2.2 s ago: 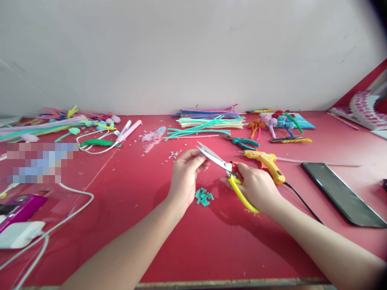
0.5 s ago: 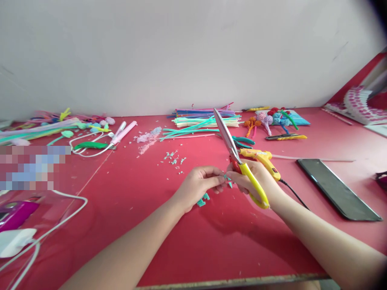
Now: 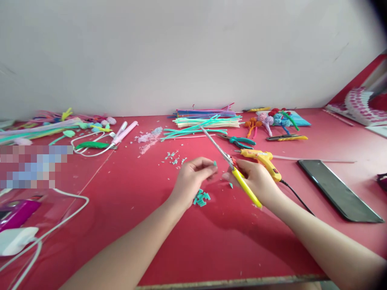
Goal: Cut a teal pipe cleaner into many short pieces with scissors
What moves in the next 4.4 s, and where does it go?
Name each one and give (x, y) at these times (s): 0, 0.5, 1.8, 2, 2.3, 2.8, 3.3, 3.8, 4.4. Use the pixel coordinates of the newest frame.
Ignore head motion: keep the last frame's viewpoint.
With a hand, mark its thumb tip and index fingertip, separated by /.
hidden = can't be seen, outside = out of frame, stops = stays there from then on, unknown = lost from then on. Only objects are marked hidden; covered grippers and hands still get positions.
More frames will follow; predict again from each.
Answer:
yellow and red handled scissors: (233, 168) (225, 168) (234, 165) (239, 160) (235, 165) (227, 171) stops
short teal pipe cleaner piece: (215, 164) (197, 154) (216, 165) (224, 174) (224, 178) (202, 154) (197, 151) stops
left hand: (217, 168)/(216, 168) (199, 158)/(199, 155) (217, 168)/(219, 169) (226, 177)/(228, 183) (228, 180)/(228, 183) (203, 158)/(205, 158) (200, 155)/(201, 153) (199, 154)/(201, 152) (202, 156)/(203, 155)
right hand: (226, 177)/(237, 180) (223, 179)/(234, 178) (227, 174)/(233, 179) (229, 175)/(229, 177) (229, 178)/(232, 180) (223, 182)/(237, 182) (224, 181)/(237, 182) (224, 180)/(238, 181) (224, 180)/(236, 185)

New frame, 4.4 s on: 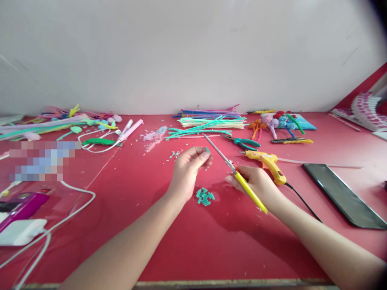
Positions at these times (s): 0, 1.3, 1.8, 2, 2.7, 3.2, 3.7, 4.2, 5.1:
yellow and red handled scissors: (234, 171) (243, 163) (241, 164) (242, 165) (241, 159) (238, 165) (238, 165) (234, 175) (231, 168)
short teal pipe cleaner piece: (207, 150) (219, 161) (228, 176) (231, 178) hidden hidden hidden hidden hidden
short teal pipe cleaner piece: hidden hidden hidden hidden hidden (211, 193) (215, 184) (229, 184) (205, 152)
left hand: (209, 155)/(211, 154) (219, 165)/(218, 166) (226, 178)/(229, 182) (227, 181)/(229, 184) (213, 166)/(214, 170) (211, 195)/(217, 197) (215, 189)/(217, 191) (230, 186)/(230, 184) (207, 155)/(209, 154)
right hand: (229, 180)/(241, 185) (234, 174)/(243, 181) (236, 176)/(239, 180) (238, 178)/(239, 180) (242, 167)/(251, 174) (239, 174)/(247, 177) (238, 175)/(248, 177) (233, 185)/(238, 187) (230, 179)/(241, 179)

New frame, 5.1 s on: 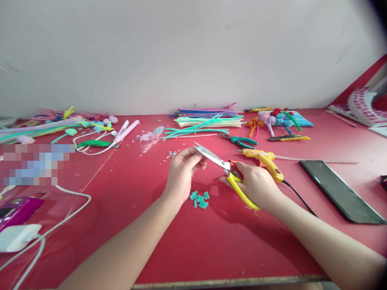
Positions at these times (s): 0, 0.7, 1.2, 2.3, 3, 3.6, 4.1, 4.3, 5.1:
yellow and red handled scissors: (228, 168) (228, 168) (228, 168) (229, 162) (245, 161) (239, 167) (231, 167) stops
short teal pipe cleaner piece: (200, 152) (199, 150) (198, 150) (197, 151) (227, 173) (229, 181) (205, 153) (200, 151) (199, 150)
left hand: (202, 155)/(204, 154) (201, 153)/(203, 152) (200, 153)/(203, 151) (198, 153)/(198, 156) (228, 176)/(228, 181) (231, 184)/(229, 188) (209, 158)/(209, 158) (205, 156)/(205, 156) (204, 155)/(205, 154)
right hand: (227, 178)/(238, 178) (226, 178)/(237, 177) (229, 176)/(240, 178) (234, 171)/(241, 161) (236, 175)/(233, 176) (233, 180)/(236, 182) (228, 177)/(239, 178) stops

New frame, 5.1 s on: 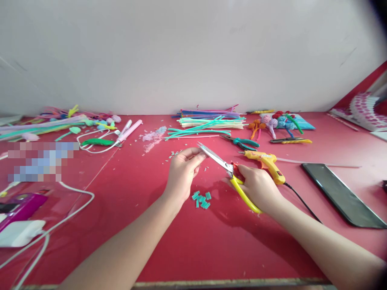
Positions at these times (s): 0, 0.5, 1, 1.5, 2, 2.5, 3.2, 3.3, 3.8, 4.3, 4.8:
yellow and red handled scissors: (231, 169) (237, 169) (244, 162) (232, 168) (230, 169) (229, 169) (234, 168) (233, 168) (246, 161) (235, 168) (230, 169)
short teal pipe cleaner piece: (203, 151) (213, 156) (231, 176) (209, 154) (201, 150) (201, 150) (205, 149) (208, 152) (230, 174) (211, 155) (201, 149)
left hand: (208, 155)/(209, 155) (216, 161)/(216, 162) (232, 179)/(232, 183) (212, 159)/(211, 158) (205, 155)/(204, 154) (204, 154)/(203, 154) (207, 155)/(208, 154) (209, 156)/(211, 156) (231, 175)/(232, 181) (215, 160)/(213, 162) (205, 155)/(204, 154)

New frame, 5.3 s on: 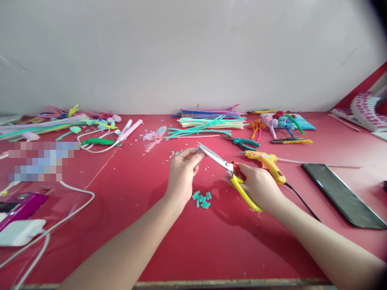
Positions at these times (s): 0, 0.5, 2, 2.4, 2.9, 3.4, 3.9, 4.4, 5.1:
yellow and red handled scissors: (231, 168) (232, 167) (238, 160) (240, 157) (240, 156) (241, 154) (241, 156) (241, 155) (236, 159)
left hand: (205, 153)/(204, 153) (205, 153)/(204, 151) (220, 176)/(211, 153) (228, 181)/(216, 152) (223, 161)/(213, 144) (230, 166)/(221, 146) (199, 162)/(200, 142) (192, 148)/(190, 136) (211, 193)/(211, 198)
right hand: (231, 178)/(241, 181) (234, 177)/(244, 181) (242, 167)/(249, 173) (244, 166)/(249, 171) (244, 164)/(248, 168) (247, 164)/(250, 168) (247, 164)/(252, 169) (246, 163)/(249, 168) (243, 166)/(246, 169)

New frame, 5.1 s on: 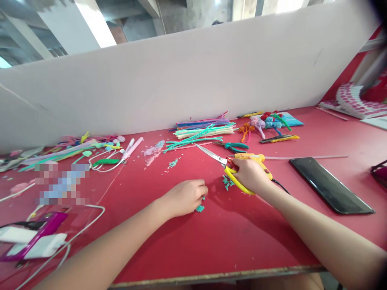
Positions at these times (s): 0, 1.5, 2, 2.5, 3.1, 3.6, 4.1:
yellow and red handled scissors: (224, 163) (220, 175) (221, 175) (220, 170) (217, 174) stops
short teal pipe cleaner piece: (203, 197) (215, 187) (216, 186) (200, 168) (188, 163) stops
left hand: (203, 196)/(204, 201) (214, 189)/(215, 191) (214, 188)/(217, 190) (202, 172)/(201, 173) (190, 168)/(191, 165) stops
right hand: (231, 169)/(235, 171) (222, 185)/(229, 185) (221, 184)/(230, 184) (219, 181)/(229, 181) (217, 185)/(229, 185) stops

